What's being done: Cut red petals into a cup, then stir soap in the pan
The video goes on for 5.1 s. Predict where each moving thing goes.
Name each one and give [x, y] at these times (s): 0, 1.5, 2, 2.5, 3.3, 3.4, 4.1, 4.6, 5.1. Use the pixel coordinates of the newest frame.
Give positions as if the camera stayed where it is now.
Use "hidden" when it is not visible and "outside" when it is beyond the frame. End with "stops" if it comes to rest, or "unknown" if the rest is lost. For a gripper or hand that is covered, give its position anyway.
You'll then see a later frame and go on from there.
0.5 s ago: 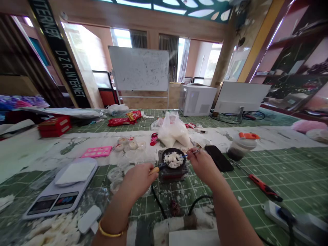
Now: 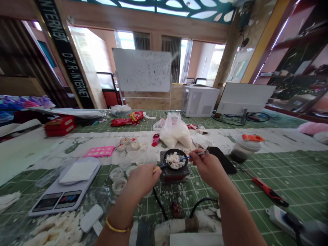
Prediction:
blue metal stirring spoon: [192, 156] [187, 158] [186, 156] [184, 158] [187, 154] [185, 156] [183, 158] [189, 159] [193, 155]

